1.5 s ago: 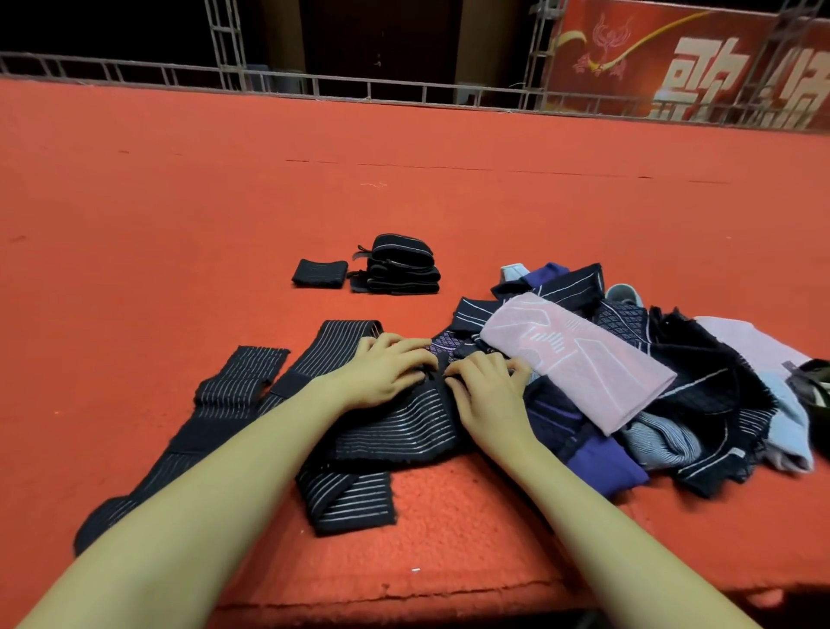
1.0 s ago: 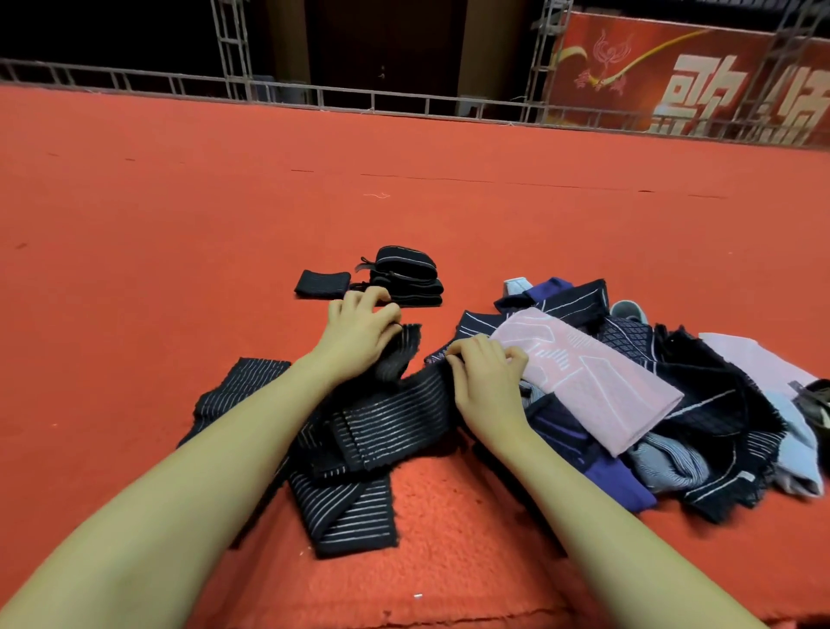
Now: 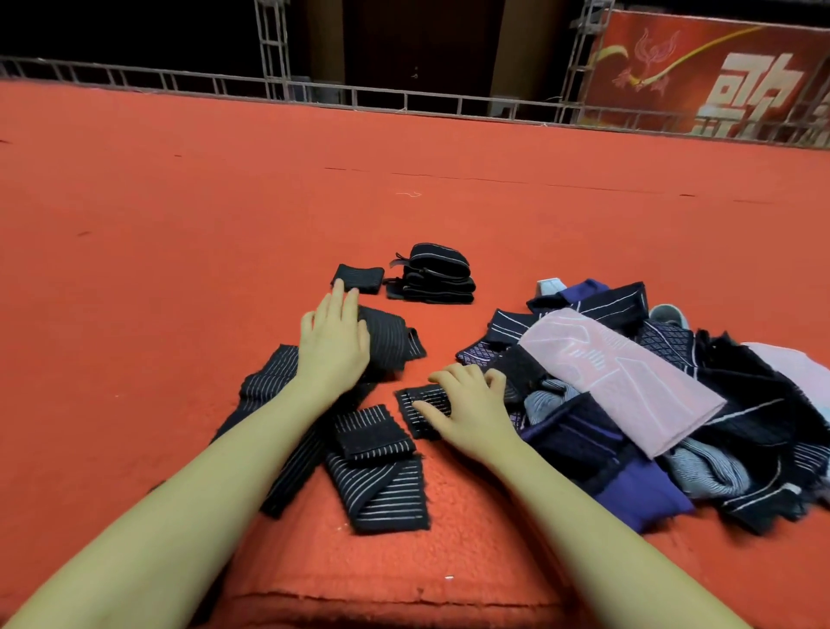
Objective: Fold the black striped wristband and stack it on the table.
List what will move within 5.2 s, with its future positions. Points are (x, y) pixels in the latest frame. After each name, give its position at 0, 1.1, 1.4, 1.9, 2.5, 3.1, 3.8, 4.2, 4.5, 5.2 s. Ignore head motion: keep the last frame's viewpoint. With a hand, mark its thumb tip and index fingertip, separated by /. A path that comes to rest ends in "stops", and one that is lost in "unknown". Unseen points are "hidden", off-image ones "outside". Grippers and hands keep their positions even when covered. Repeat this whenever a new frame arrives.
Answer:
black striped wristband: (434, 402) (449, 390) (461, 388) (453, 403) (446, 403) (432, 401) (426, 408) (427, 407) (418, 367) (361, 262)
black striped wristband: (380, 336) (336, 348) stops
left hand: (362, 320)/(353, 286) (398, 425)/(406, 416) (386, 415)/(391, 410) (412, 414)/(407, 415) (409, 420)/(399, 422) (413, 422)/(424, 401) (412, 398)/(398, 374) (408, 396)/(406, 368) (390, 356)/(397, 341) (339, 254)/(346, 251)
right hand: (416, 400)/(429, 383) (435, 395)/(440, 401) (399, 408)/(414, 423) (506, 389)/(515, 367) (474, 357)/(481, 357) (455, 395)/(461, 386) (450, 402)/(454, 402) (451, 402)/(453, 396) (442, 373)/(445, 366) (377, 265)/(373, 252)

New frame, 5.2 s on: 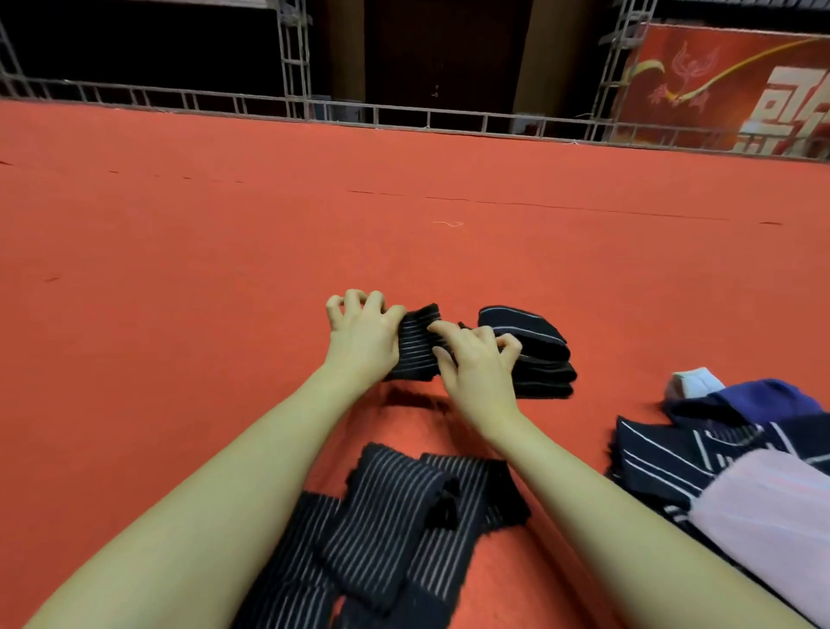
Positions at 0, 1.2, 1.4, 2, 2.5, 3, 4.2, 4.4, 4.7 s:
black striped wristband: (383, 521) (382, 529) (390, 547) (541, 593) (548, 581) (585, 573) (568, 540) (579, 542) (590, 553)
left hand: (382, 330)/(391, 324) (368, 430)/(380, 410) (375, 499)/(383, 473) (500, 612)/(492, 542) outside/(492, 614) outside/(524, 578) (557, 572)/(543, 511) stops
right hand: (440, 351)/(433, 330) (398, 547)/(380, 473) (403, 572)/(395, 526) (599, 584)/(583, 544) outside (653, 564)/(629, 552) (576, 567)/(611, 526) (631, 529)/(638, 534) (675, 517)/(662, 520)

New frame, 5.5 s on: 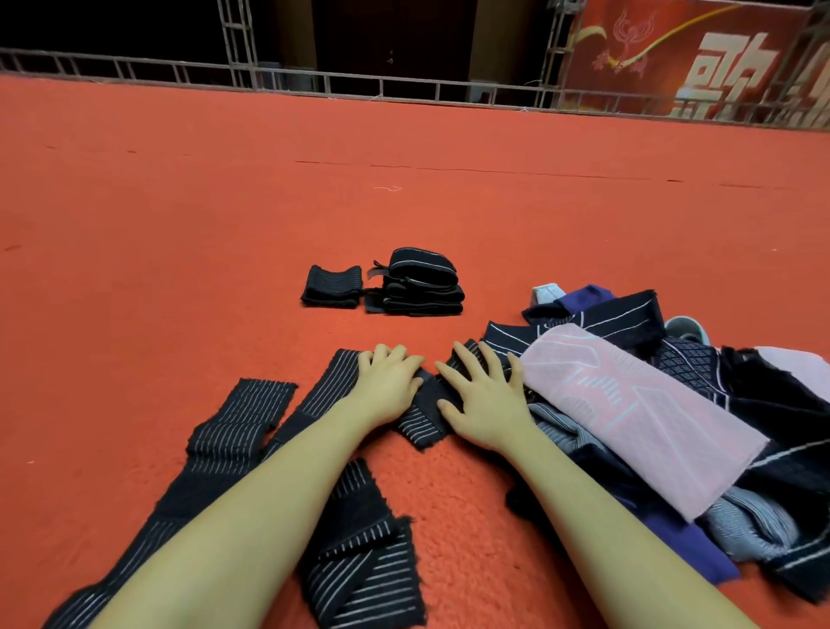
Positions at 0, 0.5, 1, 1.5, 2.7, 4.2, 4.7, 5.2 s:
black striped wristband: (429, 409) (426, 404) (401, 397) (376, 444) (432, 423) (384, 434) (381, 430) (396, 431)
left hand: (420, 372)/(424, 354) (419, 359)/(421, 348) (382, 348)/(382, 347) (284, 385)/(291, 370) (454, 430)/(447, 389) (272, 433)/(295, 406) (328, 446)/(327, 420) (372, 442)/(347, 405)
right hand: (441, 399)/(436, 357) (446, 372)/(448, 370) (447, 402)/(449, 407) (411, 414)/(437, 375) (547, 316)/(534, 323) (309, 444)/(303, 422) (439, 422)/(471, 414) (436, 436)/(444, 407)

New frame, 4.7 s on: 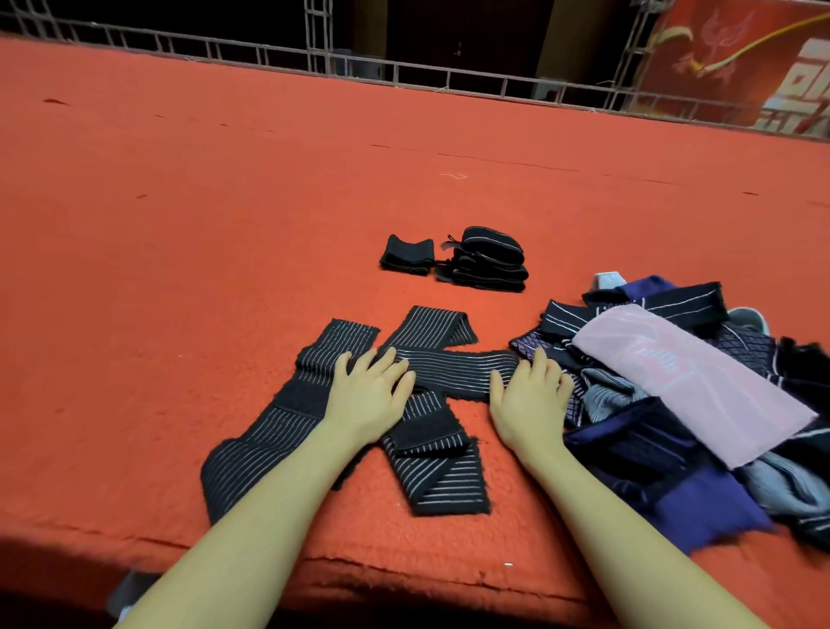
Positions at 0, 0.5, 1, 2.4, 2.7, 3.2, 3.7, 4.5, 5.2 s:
black striped wristband: (453, 372) (465, 375) (510, 361) (485, 376) (490, 384) (489, 384) (493, 384) (416, 236) (411, 243)
left hand: (416, 371)/(407, 358) (447, 378)/(425, 348) (493, 386)/(484, 355) (470, 373)/(455, 336) (480, 368)/(463, 331) (475, 399)/(445, 396) (482, 380)/(473, 340) (394, 237)/(399, 211) (395, 241)/(396, 222)
right hand: (503, 374)/(529, 373) (499, 385)/(509, 361) (574, 339)/(560, 302) (508, 383)/(513, 366) (509, 393)/(522, 369) (514, 394)/(526, 383) (522, 390)/(529, 392) (431, 247)/(446, 244) (425, 257)/(430, 260)

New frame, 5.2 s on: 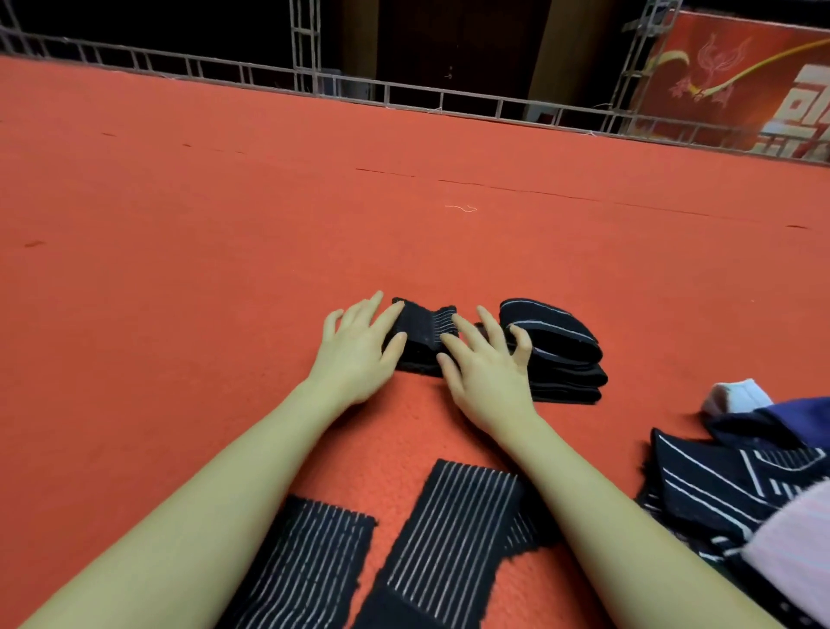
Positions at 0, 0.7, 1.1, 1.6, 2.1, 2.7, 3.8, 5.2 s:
black striped wristband: (402, 610) outside outside (641, 600) (578, 576) (617, 565) (558, 598) (616, 554)
left hand: (399, 329)/(399, 295) (416, 567)/(389, 500) (443, 577)/(451, 522) (634, 499)/(608, 411) (479, 621)/(420, 542) (412, 607)/(409, 541) (381, 511)/(391, 459) (634, 527)/(622, 447)
right hand: (447, 355)/(451, 352) (507, 495)/(507, 487) (679, 525)/(640, 504) (763, 508)/(783, 489) (562, 618)/(552, 536) outside (581, 547)/(587, 548) (716, 530)/(700, 491)

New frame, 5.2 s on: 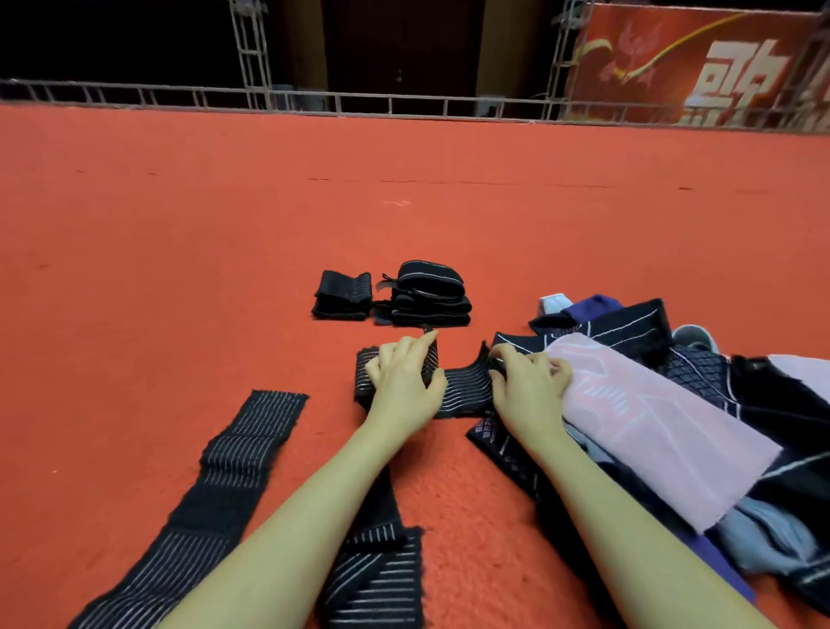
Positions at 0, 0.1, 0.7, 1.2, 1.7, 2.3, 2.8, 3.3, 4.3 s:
black striped wristband: (441, 386) (451, 384) (444, 391) (421, 382) (374, 413) (426, 407) (412, 407) (413, 402) (345, 261)
left hand: (438, 362)/(434, 324) (453, 363)/(450, 327) (405, 394)/(387, 365) (362, 388)/(364, 363) (321, 413)/(312, 382) (419, 396)/(422, 379) (393, 410)/(384, 381) (392, 439)/(392, 415) (327, 264)/(330, 258)
right hand: (496, 366)/(493, 349) (502, 363)/(494, 356) (500, 387)/(492, 359) (475, 377)/(471, 380) (423, 428)/(428, 436) (443, 399)/(438, 382) (437, 407)/(451, 400) (429, 410)/(442, 403) (354, 275)/(350, 260)

